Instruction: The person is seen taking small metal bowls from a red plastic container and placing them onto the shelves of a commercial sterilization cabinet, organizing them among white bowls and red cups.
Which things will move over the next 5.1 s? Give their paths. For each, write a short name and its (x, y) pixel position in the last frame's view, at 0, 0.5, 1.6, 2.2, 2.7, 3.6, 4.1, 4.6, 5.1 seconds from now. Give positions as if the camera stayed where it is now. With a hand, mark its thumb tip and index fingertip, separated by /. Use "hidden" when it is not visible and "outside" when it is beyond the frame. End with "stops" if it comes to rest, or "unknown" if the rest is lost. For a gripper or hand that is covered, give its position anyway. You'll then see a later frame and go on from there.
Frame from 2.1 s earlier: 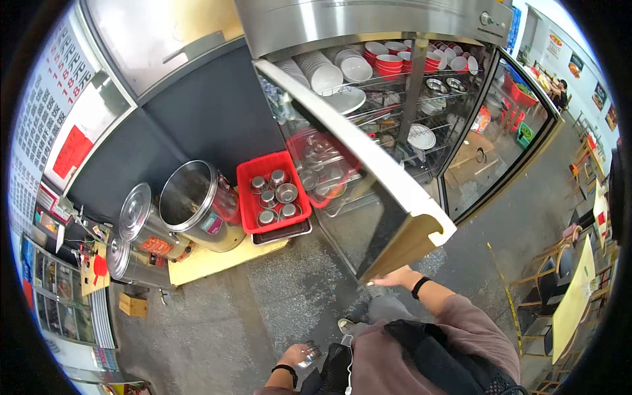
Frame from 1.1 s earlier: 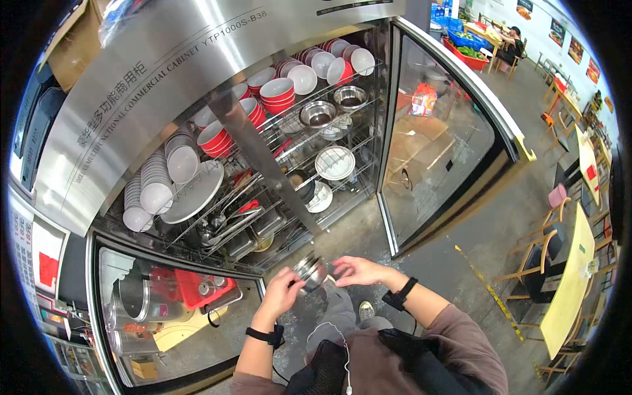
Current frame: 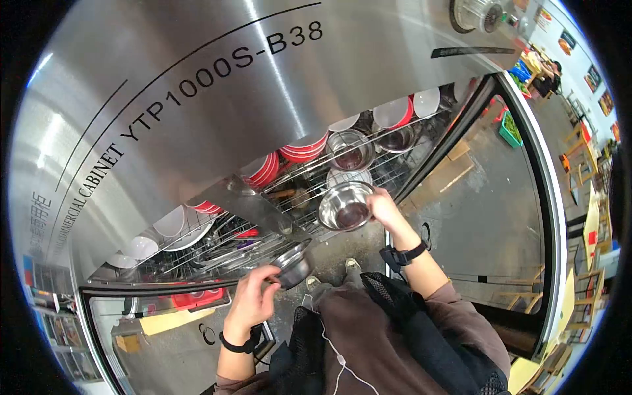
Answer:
small steel bowl: (347, 205) (298, 176) hidden hidden hidden hidden hidden hidden hidden
small steel bowl: (292, 265) (288, 266) (310, 179) (296, 182) stops
small steel bowl: (350, 150) (350, 150) (350, 150) (350, 150) (347, 151) (336, 153) (330, 154) (333, 147) (337, 142)
left hand: (275, 285)/(275, 272) (273, 285)/(273, 277) (277, 259)/(278, 250) (257, 260)/(236, 232) (254, 248)/(237, 230) stops
right hand: (365, 200)/(363, 205) (305, 164)/(308, 155) (333, 165)/(336, 168) (313, 165)/(317, 164) (368, 153)/(377, 160) (332, 130)/(335, 122) (311, 160)/(315, 159) (332, 153)/(332, 145) (343, 157)/(339, 153)

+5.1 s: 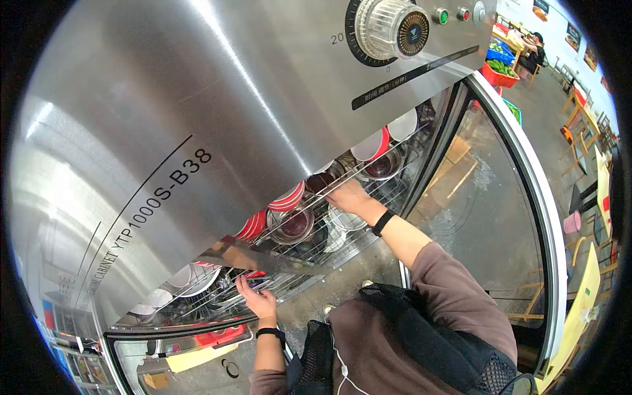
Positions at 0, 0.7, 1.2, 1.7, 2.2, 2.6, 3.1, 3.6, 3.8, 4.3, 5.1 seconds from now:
small steel bowl: (290, 223) (290, 223) (290, 223) (290, 223) (290, 223) (290, 223) (290, 223) (290, 226) (292, 225) (321, 194) (330, 181)
small steel bowl: (324, 179) (328, 181) (325, 182) (324, 180) (324, 180) (327, 183) (312, 204) hidden hidden hidden hidden
right hand: (330, 194)/(326, 190) (331, 193)/(330, 190) (333, 194)/(331, 188) (368, 178)/(368, 176) (369, 178)/(376, 176) (335, 192)/(334, 184) (329, 219)/(323, 214) (316, 231)/(313, 228) (317, 224)/(315, 222) (343, 203)/(340, 201) (373, 182)/(373, 177)

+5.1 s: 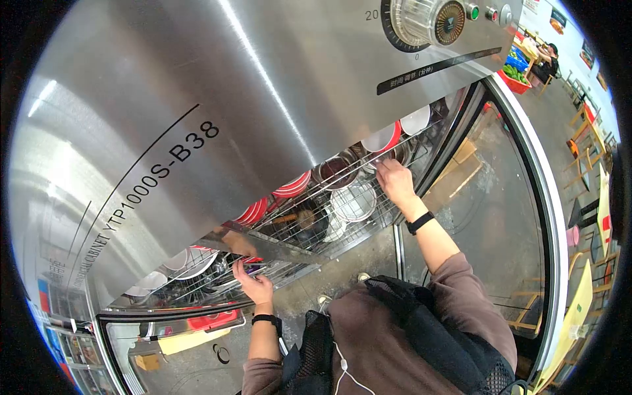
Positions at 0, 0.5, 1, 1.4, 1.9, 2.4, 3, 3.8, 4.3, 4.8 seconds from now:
small steel bowl: (389, 155) (344, 167) hidden hidden hidden hidden hidden hidden hidden hidden
stack of white bowls: (176, 260) (176, 260) (176, 260) (176, 260) (176, 260) (176, 260) (176, 260) (162, 244) (165, 253) (159, 259)
left hand: (257, 277)/(239, 260) (256, 277)/(239, 260) (255, 276)/(239, 260) (256, 278)/(239, 261) (256, 279)/(238, 261) (221, 302)/(210, 283) (168, 296)/(155, 288) (165, 301)/(151, 291) stops
right hand: (380, 174)/(381, 170) (352, 185)/(348, 178) (332, 191)/(334, 185) (331, 189)/(334, 182) (369, 170)/(370, 161) (279, 255)/(286, 260) (176, 287)/(173, 269) (170, 262)/(171, 253) (172, 266)/(170, 258) (166, 277)/(166, 268)

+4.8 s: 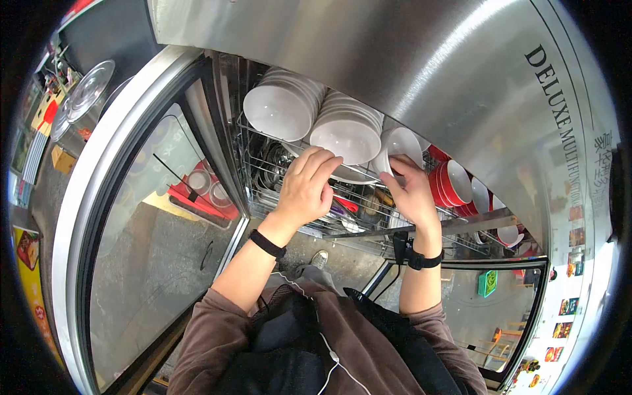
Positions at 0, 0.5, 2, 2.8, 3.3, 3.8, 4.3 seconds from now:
stack of white bowls: (399, 152) (411, 160) (406, 161) (403, 157) (402, 154) (402, 159) (417, 170)
left hand: (323, 181)/(340, 159) (323, 183)/(338, 159) (324, 182)/(341, 160) (323, 182)/(340, 161) (375, 213)/(391, 194) (412, 195)/(406, 169) (416, 183)/(409, 158)
right hand: (384, 174)/(385, 163) (393, 181)/(397, 171) (416, 165)/(429, 159) (424, 159)/(430, 153) (427, 148)/(432, 147) (422, 160)/(424, 159) (436, 169)/(435, 166)

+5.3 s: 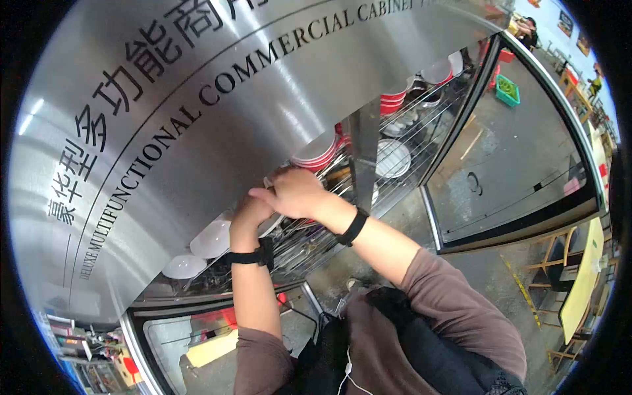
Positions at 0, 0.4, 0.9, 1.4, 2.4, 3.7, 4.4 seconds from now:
stack of white bowls: (263, 207) (266, 193) (270, 186) (266, 182) (266, 182) (266, 182) hidden
left hand: (281, 189)/(264, 171) (280, 192)/(264, 173) (272, 182)/(258, 183) (258, 186)/(251, 188) (272, 198)/(272, 202) (266, 198)/(265, 207) (265, 197)/(264, 208)
right hand: (254, 193)/(279, 190) (272, 210)/(273, 200) (433, 135)/(440, 142) (452, 117)/(457, 124) (406, 97)/(396, 91) (410, 95)/(408, 95) (409, 90)/(395, 83)

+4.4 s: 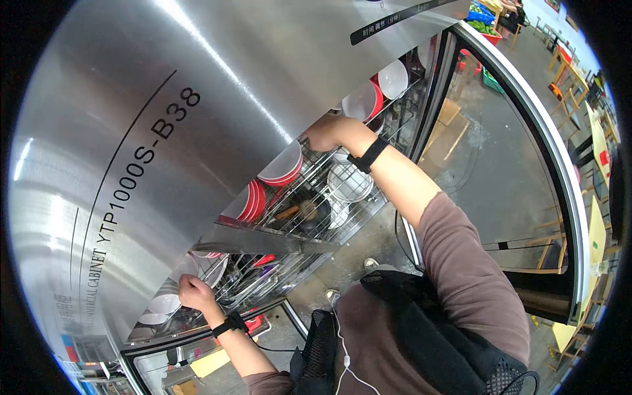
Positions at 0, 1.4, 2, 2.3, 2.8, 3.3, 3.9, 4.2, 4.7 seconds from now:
red bowl with white interior: (362, 102) (359, 102) (350, 96) (346, 93) (340, 88) (348, 94) hidden hidden hidden
right hand: (317, 142)/(304, 133) (355, 105)/(354, 97) (355, 117)/(342, 115) (354, 119)/(332, 104) (347, 116)/(333, 108) (398, 91)/(395, 87) (296, 183)/(293, 180) (280, 174)/(280, 167) (332, 135)/(333, 127)

